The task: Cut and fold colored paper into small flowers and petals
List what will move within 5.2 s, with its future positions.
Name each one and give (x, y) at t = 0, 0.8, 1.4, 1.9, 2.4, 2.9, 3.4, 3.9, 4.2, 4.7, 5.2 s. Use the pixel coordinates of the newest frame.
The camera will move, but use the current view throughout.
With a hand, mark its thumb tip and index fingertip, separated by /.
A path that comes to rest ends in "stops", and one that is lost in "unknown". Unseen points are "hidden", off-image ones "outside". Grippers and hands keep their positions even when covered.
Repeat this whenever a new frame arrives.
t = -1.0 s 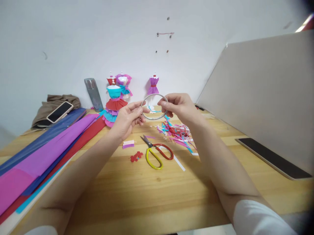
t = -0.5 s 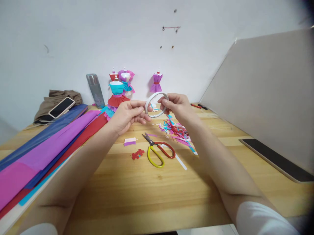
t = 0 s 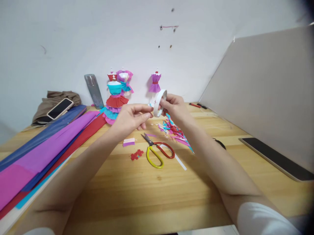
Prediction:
white tape roll: (160, 103) (150, 110) (146, 116) (145, 117) (144, 117) (141, 117) (144, 119) stops
left hand: (154, 116)/(154, 112) (155, 116)/(148, 124) (142, 115)/(136, 119) (141, 116)/(134, 120) (141, 117)/(133, 120) (140, 117)/(132, 122) (142, 120)/(133, 124) (142, 122)/(132, 125) (142, 122)/(132, 126) (146, 122)/(131, 127) (142, 122)/(136, 126)
right hand: (154, 99)/(159, 104) (151, 108)/(150, 106) (152, 120)/(149, 121) (151, 120)/(149, 121) (150, 119)/(149, 120) (147, 121)/(147, 121) (149, 121)/(147, 122) (147, 122)/(146, 123) (146, 122)/(146, 123) (148, 123)/(148, 123) (151, 121)/(149, 123)

